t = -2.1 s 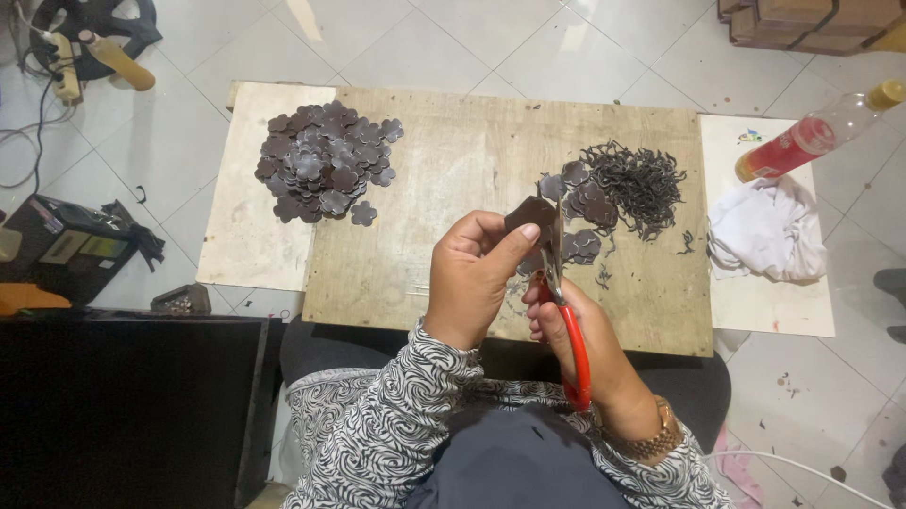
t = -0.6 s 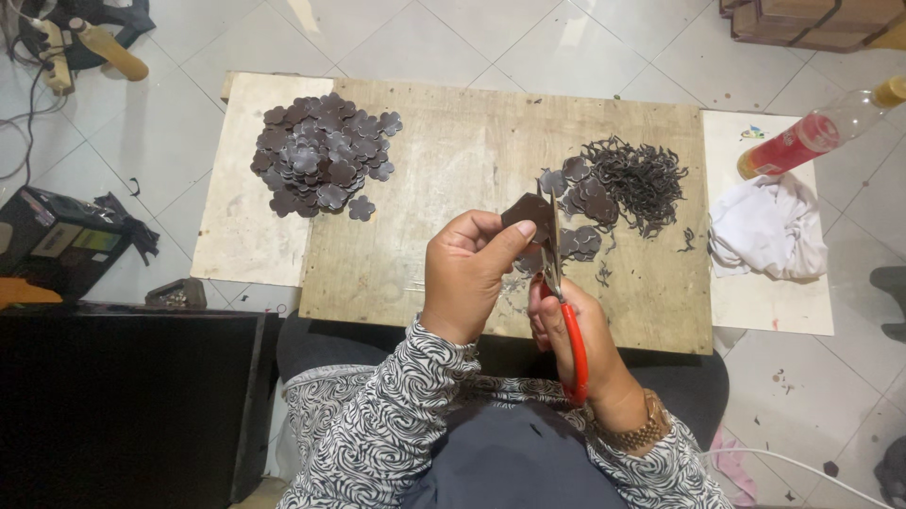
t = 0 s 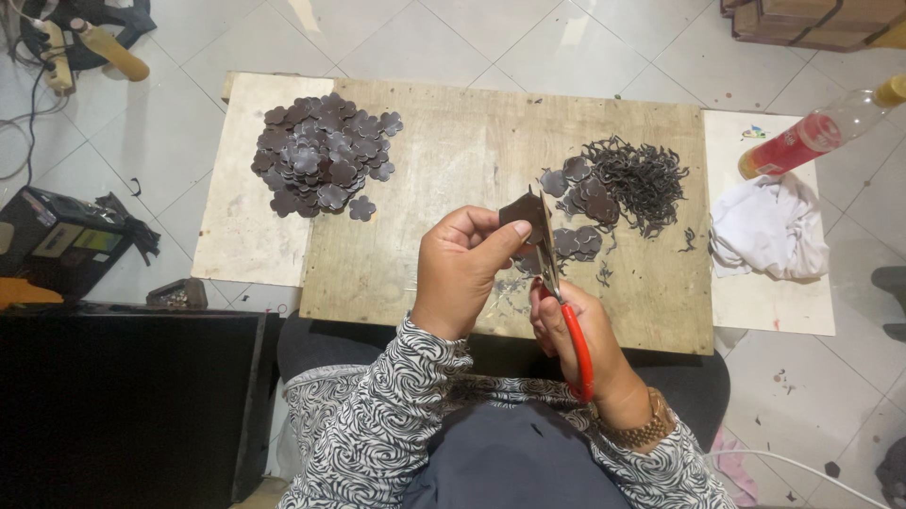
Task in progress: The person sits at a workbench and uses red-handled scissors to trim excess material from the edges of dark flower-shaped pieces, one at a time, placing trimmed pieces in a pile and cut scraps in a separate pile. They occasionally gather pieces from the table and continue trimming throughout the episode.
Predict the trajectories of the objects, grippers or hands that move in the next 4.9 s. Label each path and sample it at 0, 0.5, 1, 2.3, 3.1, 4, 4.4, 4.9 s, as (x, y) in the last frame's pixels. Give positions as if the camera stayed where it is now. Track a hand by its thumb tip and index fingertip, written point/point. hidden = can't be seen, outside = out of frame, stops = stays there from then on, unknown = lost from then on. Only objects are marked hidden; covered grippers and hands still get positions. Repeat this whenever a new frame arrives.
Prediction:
red-handled scissors: (553, 290) (553, 289) (558, 289) (562, 291) (569, 289) (571, 284) (556, 288) (554, 287)
dark brown flower-shaped piece: (524, 218) (527, 217) (535, 221) (541, 233) (551, 241) (546, 231) (528, 226) (526, 227)
left hand: (520, 228)/(512, 228) (521, 227)/(512, 215) (531, 231)/(519, 216) (541, 236)/(541, 231) (549, 245)/(547, 245) (542, 231)/(545, 227) (525, 228)/(527, 228) (521, 227)/(523, 234)
right hand: (546, 298)/(538, 321) (548, 298)/(535, 317) (553, 298)/(541, 316) (573, 310)/(530, 305) (577, 298)/(541, 311) (566, 291)/(545, 311) (551, 299)/(529, 305) (550, 298)/(528, 306)

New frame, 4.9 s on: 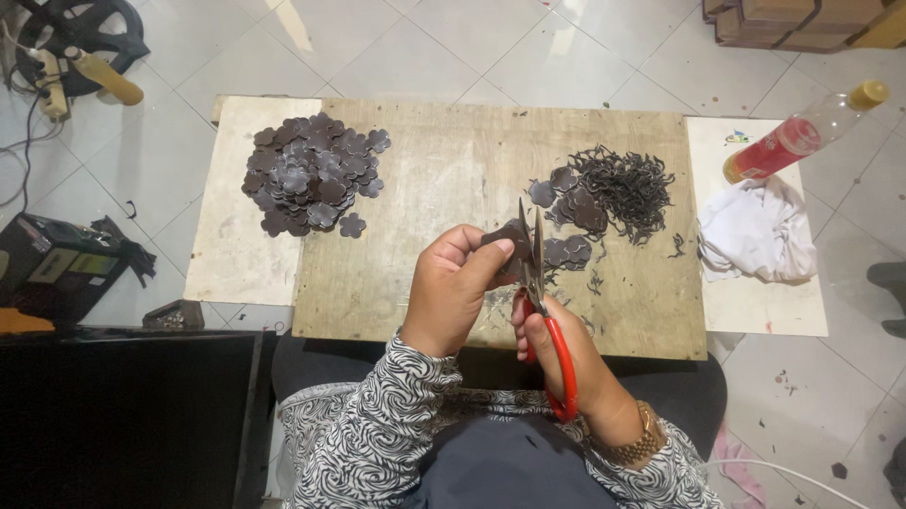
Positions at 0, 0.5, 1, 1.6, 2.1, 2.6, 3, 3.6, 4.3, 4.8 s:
left hand: (500, 245)/(503, 252) (505, 242)/(506, 250) (502, 242)/(505, 251) (501, 240)/(503, 243) (503, 244)/(506, 239) (508, 240)/(510, 238) (506, 239)/(507, 231) (512, 239)/(515, 238) (516, 249)/(523, 257) (513, 245)/(523, 250)
right hand: (532, 315)/(513, 322) (530, 314)/(513, 322) (527, 311)/(515, 326) (528, 310)/(521, 332) (532, 312)/(520, 329) (536, 310)/(528, 332) (534, 310)/(529, 333) (535, 307)/(526, 329) stops

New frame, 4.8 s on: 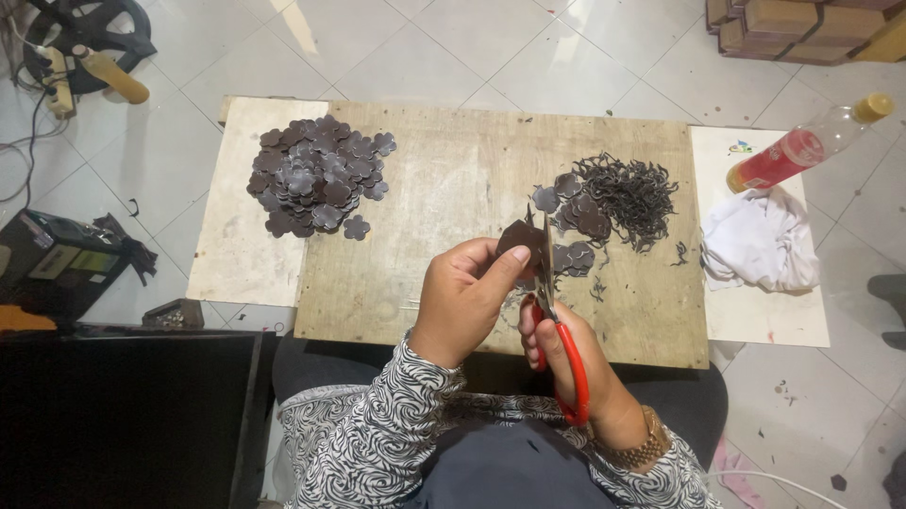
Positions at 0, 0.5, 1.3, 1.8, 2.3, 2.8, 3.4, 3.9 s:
left hand: (520, 252)/(530, 257) (517, 252)/(523, 263) (517, 250)/(525, 265) (515, 247)/(523, 261) (517, 250)/(525, 264) (518, 256)/(518, 273) (514, 253)/(520, 263) (515, 259)/(518, 278)

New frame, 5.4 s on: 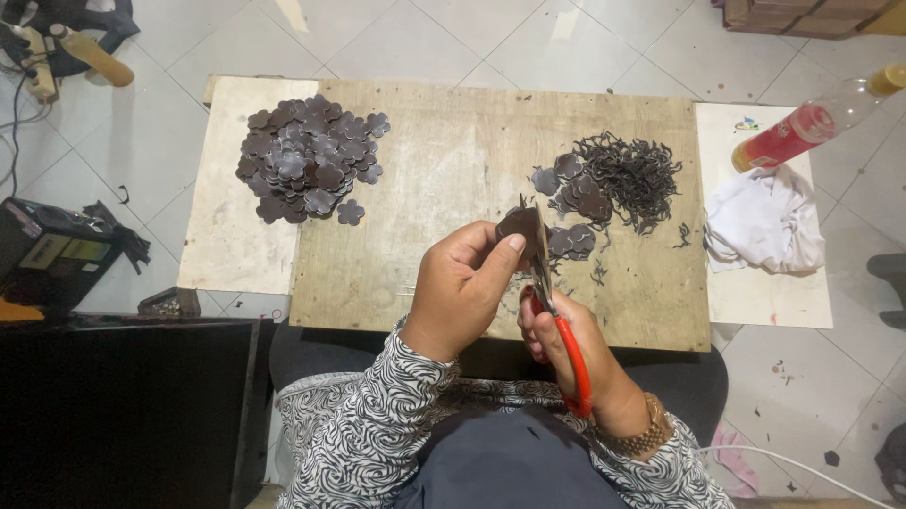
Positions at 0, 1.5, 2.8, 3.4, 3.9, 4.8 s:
dark brown flower-shaped piece: (520, 232) (519, 248) (524, 254) stops
left hand: (515, 241)/(522, 253) (525, 252)/(528, 253) stops
right hand: (542, 316)/(531, 330) (547, 329)/(520, 333) (555, 331)/(518, 327) (554, 322)/(525, 326) stops

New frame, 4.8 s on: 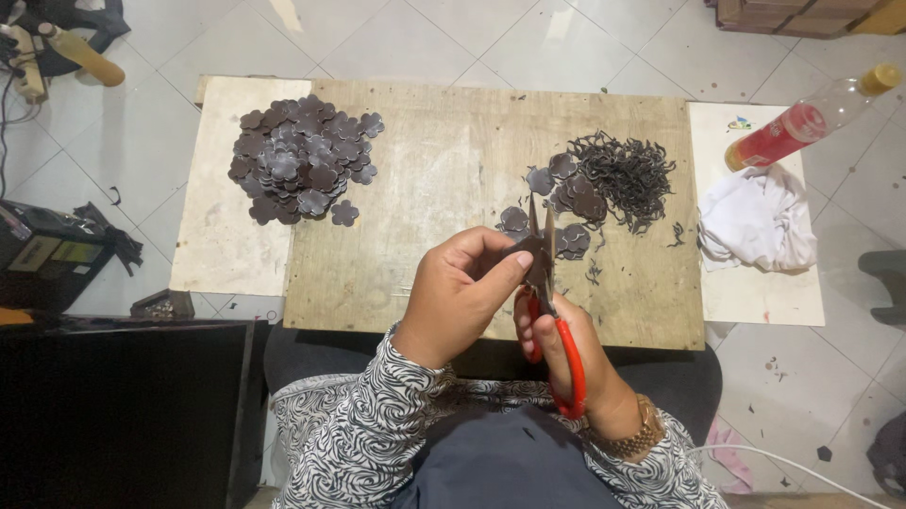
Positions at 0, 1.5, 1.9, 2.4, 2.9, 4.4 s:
dark brown flower-shaped piece: (521, 256) (493, 240) (499, 245) (502, 243) (498, 243) (493, 238)
left hand: (523, 258)/(524, 264) (498, 240)/(500, 244) (507, 243)/(506, 254) (509, 239)/(507, 252) (506, 241)/(506, 250) (504, 244)/(503, 240)
right hand: (546, 319)/(522, 323) (527, 325)/(509, 326) (530, 320)/(510, 324) (529, 315)/(510, 320) stops

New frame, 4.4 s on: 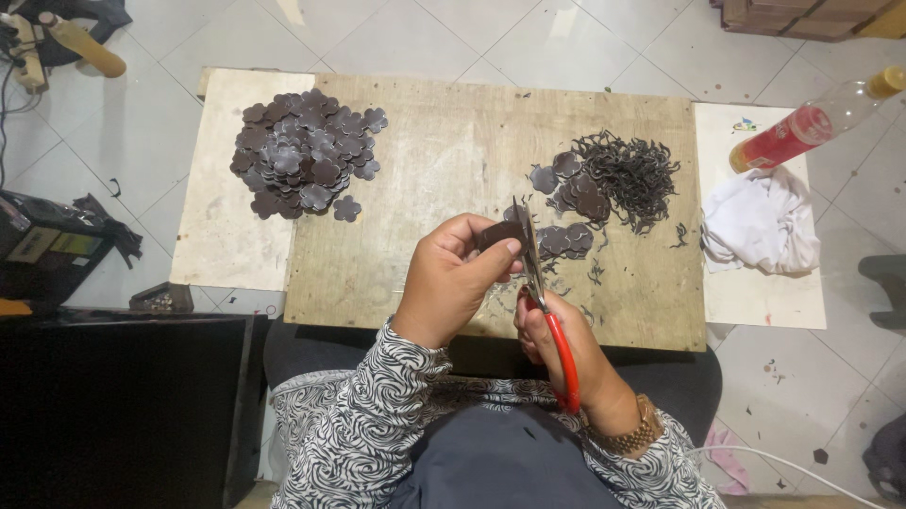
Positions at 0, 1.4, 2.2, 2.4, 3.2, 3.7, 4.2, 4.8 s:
left hand: (512, 246)/(511, 241) (512, 252)/(498, 221) stops
right hand: (532, 311)/(527, 331) (533, 317)/(521, 330) (537, 314)/(528, 328) (536, 313)/(528, 329) (536, 317)/(531, 331) (537, 320)/(532, 337) (533, 319)/(526, 336) (540, 329)/(516, 329)

